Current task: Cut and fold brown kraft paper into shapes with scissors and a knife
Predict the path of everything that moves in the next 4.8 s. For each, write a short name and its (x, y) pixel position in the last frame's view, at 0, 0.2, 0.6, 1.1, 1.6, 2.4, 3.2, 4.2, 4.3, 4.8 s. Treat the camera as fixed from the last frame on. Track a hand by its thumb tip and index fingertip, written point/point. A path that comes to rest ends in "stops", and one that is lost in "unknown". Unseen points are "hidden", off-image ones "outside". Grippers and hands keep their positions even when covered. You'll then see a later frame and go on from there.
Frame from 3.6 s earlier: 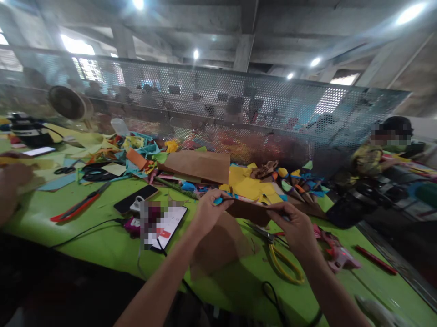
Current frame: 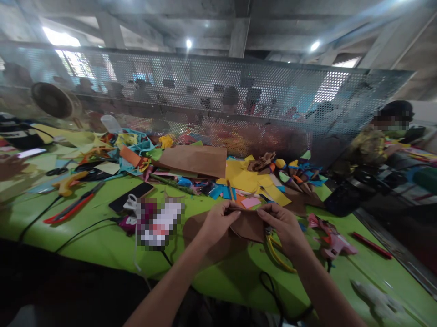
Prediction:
small brown kraft paper piece: (249, 224) (250, 224) (249, 221) (245, 215) (246, 214) (247, 201) (247, 198) (252, 196) (252, 196) (253, 192)
left hand: (241, 212)/(243, 210) (240, 208)/(242, 210) (238, 210)/(242, 202) (237, 208)/(239, 209) (239, 209)/(239, 205) (242, 197)/(241, 195) (245, 192)/(243, 196) (245, 196)/(243, 197) (246, 196)/(243, 199) (250, 196)/(248, 194)
right hand: (258, 210)/(258, 213) (258, 210)/(260, 214) (259, 210)/(262, 215) (258, 211)/(257, 211) (256, 216)/(254, 209) (258, 202)/(258, 197) (259, 194)/(262, 202) (256, 197)/(254, 197) stops

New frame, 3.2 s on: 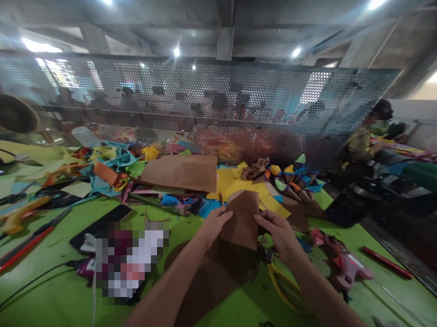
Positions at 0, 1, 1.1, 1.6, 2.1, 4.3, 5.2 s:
small brown kraft paper piece: (242, 219) (246, 216) (247, 216) (248, 212) (235, 219) (240, 215) (224, 216)
left hand: (238, 213)/(237, 216) (239, 217)/(237, 218) (240, 217)/(237, 220) (245, 219)/(242, 213) (231, 204)/(239, 207) (234, 213)/(228, 208) (225, 202)/(223, 203)
right hand: (255, 215)/(259, 223) (251, 219)/(250, 217) (251, 219)/(251, 220) (254, 217)/(253, 218) (252, 227)/(237, 213) (254, 220)/(253, 205) (276, 257)/(266, 242)

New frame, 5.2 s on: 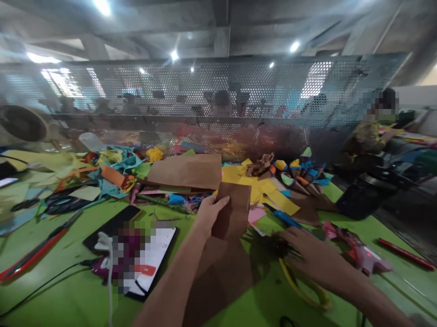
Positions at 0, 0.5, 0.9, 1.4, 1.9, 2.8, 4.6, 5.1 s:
small brown kraft paper piece: (232, 211) (233, 210) (233, 213) (236, 212) (241, 218) stops
scissors with yellow and red handles: (288, 257) (286, 256) (304, 232) (287, 224) (285, 225) (281, 226) stops
left hand: (232, 197)/(230, 199) (234, 199)/(231, 200) (234, 200)/(233, 199) (236, 201)/(234, 203) (242, 205)/(240, 209) stops
right hand: (287, 251)/(276, 236) (303, 269)/(282, 242) (308, 238)/(291, 222) (279, 224)/(269, 209) unknown

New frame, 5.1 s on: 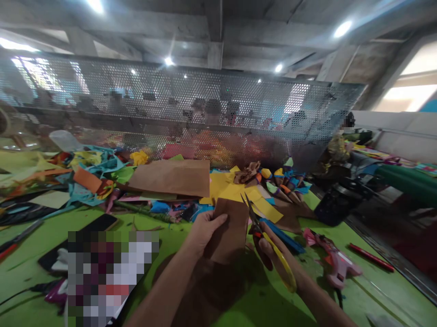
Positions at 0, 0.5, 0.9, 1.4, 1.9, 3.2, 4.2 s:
small brown kraft paper piece: (229, 230) (228, 229) (224, 224) (235, 225) (242, 234) (246, 235) (253, 238)
scissors with yellow and red handles: (264, 236) (264, 236) (260, 237) (265, 257) stops
left hand: (231, 216)/(229, 218) (231, 215)/(228, 218) (226, 211)/(224, 213) (233, 221)/(232, 216) (230, 225)/(233, 222) (241, 229)/(243, 234) (242, 231)/(243, 232)

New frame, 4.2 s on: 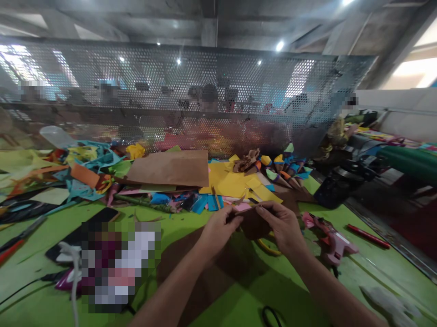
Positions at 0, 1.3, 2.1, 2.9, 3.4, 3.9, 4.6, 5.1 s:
small brown kraft paper piece: (252, 223) (250, 226) (235, 214) (244, 213) (245, 213) (231, 201) (223, 194) (227, 198)
scissors with yellow and red handles: (265, 243) (265, 243) (265, 243) (265, 243) (265, 243) (259, 231) (270, 209) (263, 215)
left hand: (241, 217)/(242, 218) (238, 211)/(237, 220) (228, 206)/(225, 199) (240, 209)/(243, 209) (241, 210)/(243, 215) (228, 201)/(225, 209) (220, 193)/(215, 205) (225, 197)/(222, 208)
right hand: (256, 207)/(256, 208) (251, 209)/(253, 216) (253, 220)/(244, 209) (254, 209)/(256, 213) (254, 210)/(256, 211) (258, 221)/(252, 216) (267, 212)/(259, 199) (258, 218)/(250, 208)

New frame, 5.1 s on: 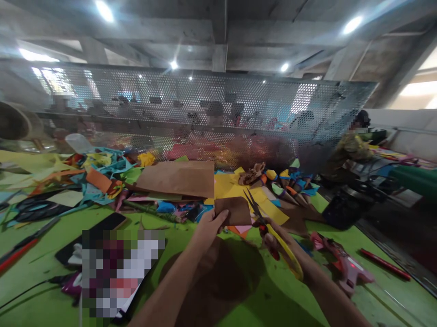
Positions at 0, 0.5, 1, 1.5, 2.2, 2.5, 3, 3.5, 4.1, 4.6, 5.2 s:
small brown kraft paper piece: (233, 211) (254, 240) (237, 214) (235, 211) (234, 212) (234, 212) (232, 213) (230, 214) (228, 217) (239, 225) (254, 236)
scissors with yellow and red handles: (270, 231) (276, 228) (275, 227) (271, 233) (268, 233) (268, 233) (267, 234) (268, 236) (270, 240) (276, 229) (281, 228)
left hand: (231, 210)/(227, 221) (249, 236)/(251, 243) (234, 213)/(230, 222) (231, 210)/(226, 221) (232, 211)/(227, 221) (230, 211)/(228, 219) (231, 211)/(229, 218) (227, 212)/(232, 211) (225, 215)/(225, 220) unknown
right hand: (263, 234)/(255, 223) (260, 231)/(262, 217) (265, 233)/(258, 220) (263, 237)/(252, 222) (261, 236)/(251, 228) (261, 237)/(258, 235) (260, 239)/(257, 236) (260, 244)/(261, 240) (263, 252)/(262, 244) (262, 232)/(263, 224) (261, 234)/(265, 220)

